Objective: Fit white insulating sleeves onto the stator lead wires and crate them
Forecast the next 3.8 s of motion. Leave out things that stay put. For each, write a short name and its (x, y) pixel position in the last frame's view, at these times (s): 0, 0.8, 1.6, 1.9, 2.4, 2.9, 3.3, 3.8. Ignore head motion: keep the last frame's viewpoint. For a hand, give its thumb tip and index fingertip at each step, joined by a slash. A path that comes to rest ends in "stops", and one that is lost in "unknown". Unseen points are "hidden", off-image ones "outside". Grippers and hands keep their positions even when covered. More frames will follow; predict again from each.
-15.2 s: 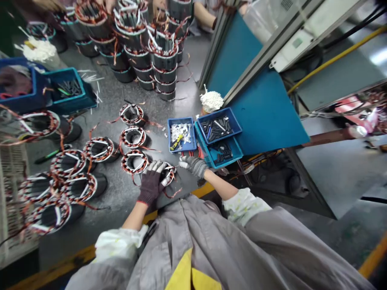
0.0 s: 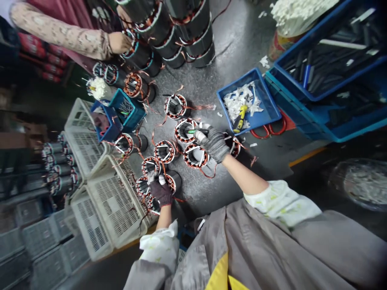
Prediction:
green and black marker pen: (194, 132) (193, 128) (177, 109) (177, 125) (178, 167) (177, 204) (119, 202) (137, 168)
copper-wound stator with white sleeves: (153, 203) (153, 203) (153, 203) (153, 203) (153, 203) (153, 203) (153, 203) (169, 200)
left hand: (159, 177)/(156, 175) (159, 177)/(158, 175) (159, 178)/(157, 174) (158, 178)/(156, 175) (179, 186)/(175, 178) (174, 209)/(197, 212) (125, 205)/(125, 200) (138, 186)/(136, 176)
right hand: (194, 132)/(193, 129) (187, 128)/(188, 127) (172, 107)/(174, 105) unknown

